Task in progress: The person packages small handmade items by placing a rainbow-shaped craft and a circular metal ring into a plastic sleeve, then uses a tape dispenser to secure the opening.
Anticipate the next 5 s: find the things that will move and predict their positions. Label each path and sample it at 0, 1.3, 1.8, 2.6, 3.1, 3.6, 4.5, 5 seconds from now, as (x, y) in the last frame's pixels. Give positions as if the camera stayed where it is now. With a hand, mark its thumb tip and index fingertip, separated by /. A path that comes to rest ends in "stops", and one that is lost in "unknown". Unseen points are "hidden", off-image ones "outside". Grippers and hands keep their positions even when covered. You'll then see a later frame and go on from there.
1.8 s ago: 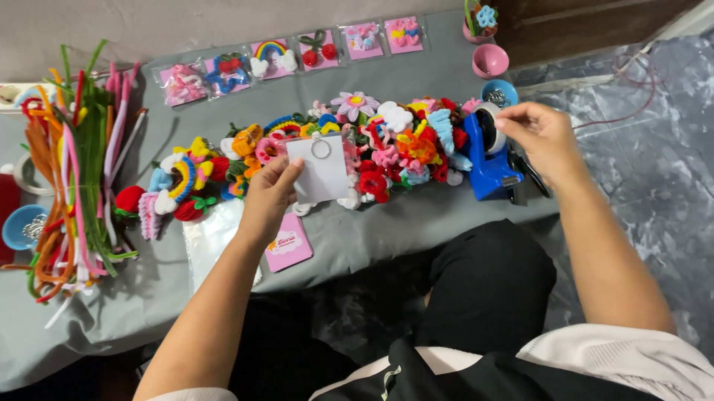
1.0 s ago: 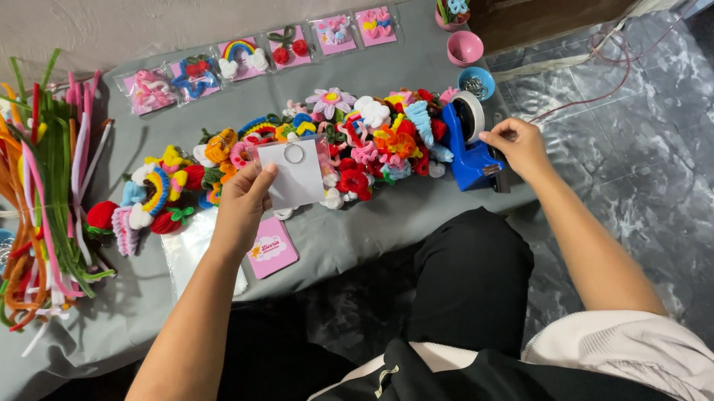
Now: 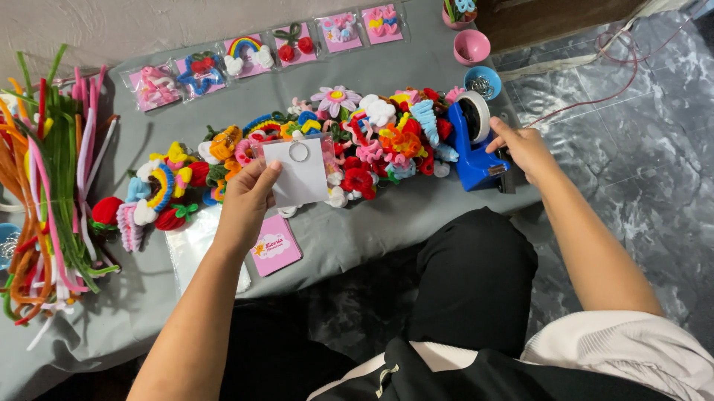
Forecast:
pink flower keychain in clear packet: (297, 172) (295, 170) (296, 171) (301, 169) (301, 162) (301, 160) (317, 162) (307, 162)
left hand: (280, 163)/(289, 159) (272, 170)/(279, 169) (272, 168)/(279, 168) (281, 164)/(290, 164) (287, 159)/(293, 149) (287, 161)/(290, 147) (303, 171)/(306, 163) (287, 163)/(294, 152)
right hand: (492, 119)/(489, 147) (509, 177)/(505, 178) (505, 179)/(500, 179) (500, 179)/(499, 182) (352, 155)/(352, 164) (311, 163)/(312, 171) (315, 164)/(328, 177) (319, 175)/(334, 184)

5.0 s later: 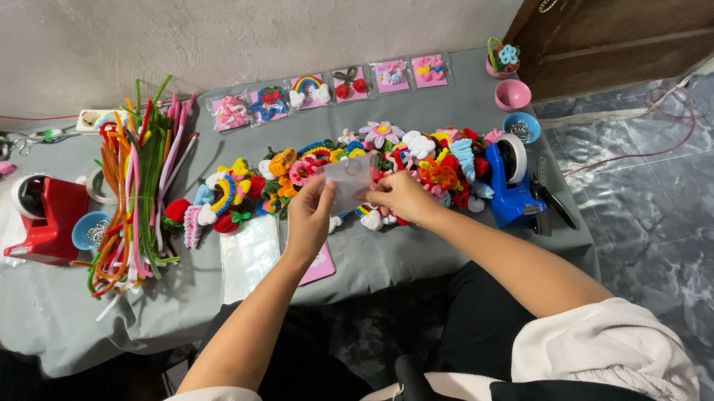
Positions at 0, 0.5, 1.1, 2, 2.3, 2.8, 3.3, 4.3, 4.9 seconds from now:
pink flower keychain in clear packet: (349, 184) (361, 201) (370, 210) (348, 190) (347, 188) (349, 195) (350, 196) (352, 196) (340, 184)
left hand: (332, 182)/(339, 173) (344, 187)/(349, 179) (354, 194)/(363, 182) (339, 182)/(344, 174) (336, 185)/(340, 177) (355, 198)/(350, 188) (358, 196)/(352, 188) (359, 196)/(354, 188) (311, 171)/(324, 171)
right hand: (358, 197)/(371, 207) (373, 195)/(363, 150) (380, 209)/(367, 191) (371, 181)/(368, 179) (369, 174)/(380, 141) (367, 219)/(353, 168) (369, 218)/(354, 166) (375, 216)/(361, 170) (364, 207)/(365, 182)

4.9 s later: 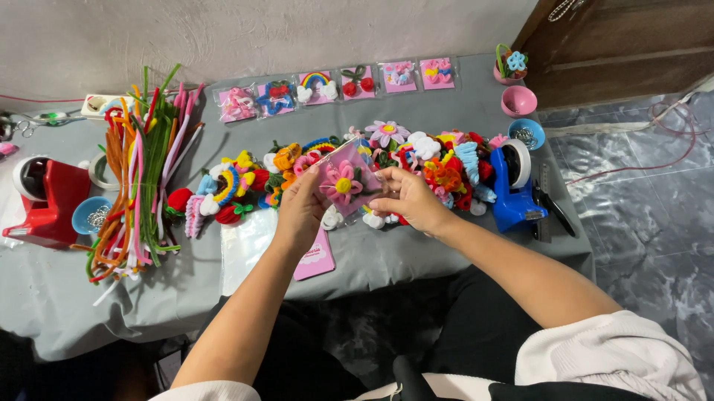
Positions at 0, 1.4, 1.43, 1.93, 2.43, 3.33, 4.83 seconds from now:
pink flower keychain in clear packet: (346, 182) (460, 59) (458, 57) (464, 56) (464, 64) stops
left hand: (318, 168)/(331, 168) (329, 175)/(339, 157) (329, 173)/(338, 158) (329, 167)/(337, 159) (328, 170)/(336, 162) (300, 184)/(309, 172) (226, 243)/(211, 243)
right hand: (369, 206)/(371, 181) (476, 76)/(475, 78) (475, 77)/(472, 77) (485, 78)/(474, 72) (468, 87)/(472, 71) (451, 76)/(452, 80) (315, 263)/(305, 231)

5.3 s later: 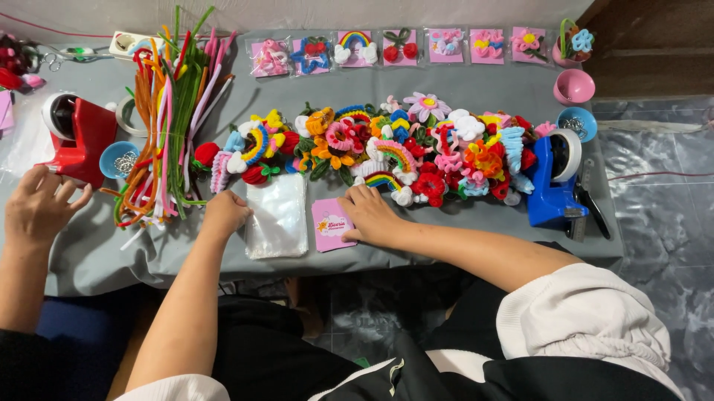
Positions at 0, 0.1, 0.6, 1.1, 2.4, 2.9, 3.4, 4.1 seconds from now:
pink logo card: (332, 224) (333, 224) (336, 226) (364, 223) (449, 81) (430, 104) (406, 154) (398, 179)
clear plastic sleeve: (276, 216) (276, 216) (270, 219) (303, 188) (388, 171) (390, 172) (392, 172) (400, 184)
left hand: (249, 210)/(242, 208) (244, 211)/(240, 208) (244, 211)/(246, 213) (291, 167)/(294, 163) (373, 146)/(374, 146) (380, 149)/(380, 149) (384, 155)/(385, 156) (391, 179)/(392, 179)
right hand: (346, 240)/(341, 203) (346, 238)/(340, 202) (343, 219)/(344, 214) (383, 214)/(385, 218) (474, 93)/(479, 79) (463, 110)/(471, 85) (432, 138)/(424, 127) (423, 161)/(413, 152)

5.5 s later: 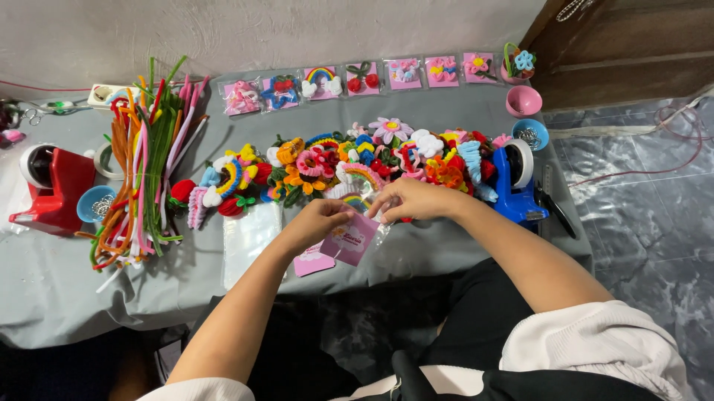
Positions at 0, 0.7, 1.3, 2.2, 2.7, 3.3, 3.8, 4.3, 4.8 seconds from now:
pink logo card: (350, 236) (308, 225) (288, 211) (286, 209) (288, 183) (296, 187) (299, 190) (331, 200) (349, 205)
clear plastic sleeve: (354, 232) (311, 218) (291, 203) (287, 200) (288, 174) (296, 179) (299, 182) (331, 194) (350, 200)
pink, orange and green rainbow craft: (360, 173) (360, 173) (360, 173) (359, 173) (360, 155) (378, 121) (367, 139) (355, 167) (352, 175)
left hand: (353, 218)/(359, 222) (311, 207)/(318, 207) (288, 190)/(293, 191) (284, 189)/(289, 190) (279, 165)/(287, 162) (286, 172)/(294, 172) (291, 176)/(299, 171) (320, 175)/(334, 172) (348, 186)/(352, 180)
right hand: (381, 223)/(368, 218) (391, 170)/(387, 171) (388, 178)/(387, 175) (377, 191)/(381, 190) (387, 169)/(384, 168) (401, 143)/(400, 137) (391, 160)/(382, 137) (376, 179)/(365, 159) (370, 181)/(368, 179)

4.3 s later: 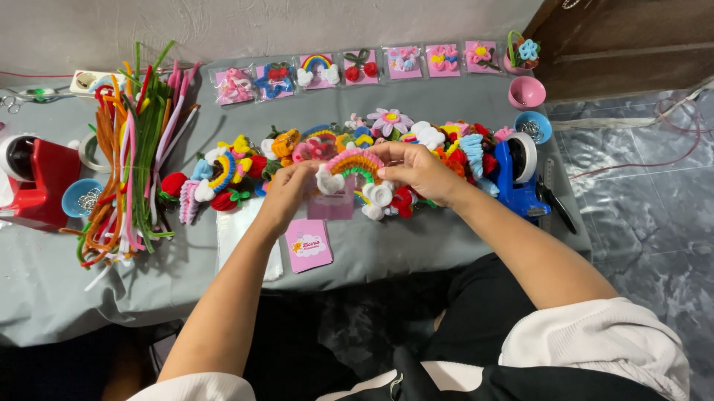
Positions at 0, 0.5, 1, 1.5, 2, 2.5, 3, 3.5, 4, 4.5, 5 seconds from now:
pink logo card: (330, 196) (348, 201) (351, 203) (353, 201) (331, 189) (334, 192) (341, 195) (334, 195) (333, 195) (337, 197) (337, 204)
clear plastic sleeve: (330, 190) (349, 196) (352, 199) (353, 198) (331, 185) (334, 188) (341, 191) (334, 189) (335, 185) (339, 189) (339, 195)
pink, orange and green rainbow craft: (356, 164) (353, 172) (354, 174) (355, 174) (333, 159) (338, 159) (360, 150) (364, 145) (406, 95) (402, 109) (397, 118)
left hand: (318, 171)/(333, 167) (348, 181)/(351, 176) (353, 181)/(357, 178) (355, 181)/(358, 178) (329, 167)/(332, 163) (327, 165)/(335, 164) (344, 176)/(346, 169) (332, 174)/(336, 169) (326, 177)/(310, 130) (335, 184)/(331, 139) (334, 184)/(333, 144)
right hand: (377, 175)/(365, 153) (370, 177)/(368, 175) (372, 172)/(375, 179) (381, 173)/(380, 180) (392, 191)/(393, 192) (384, 198)/(398, 207) (378, 171)/(380, 164) (386, 163)/(384, 150) (428, 118)/(426, 107) (430, 123)/(422, 117) (420, 128)/(412, 121)

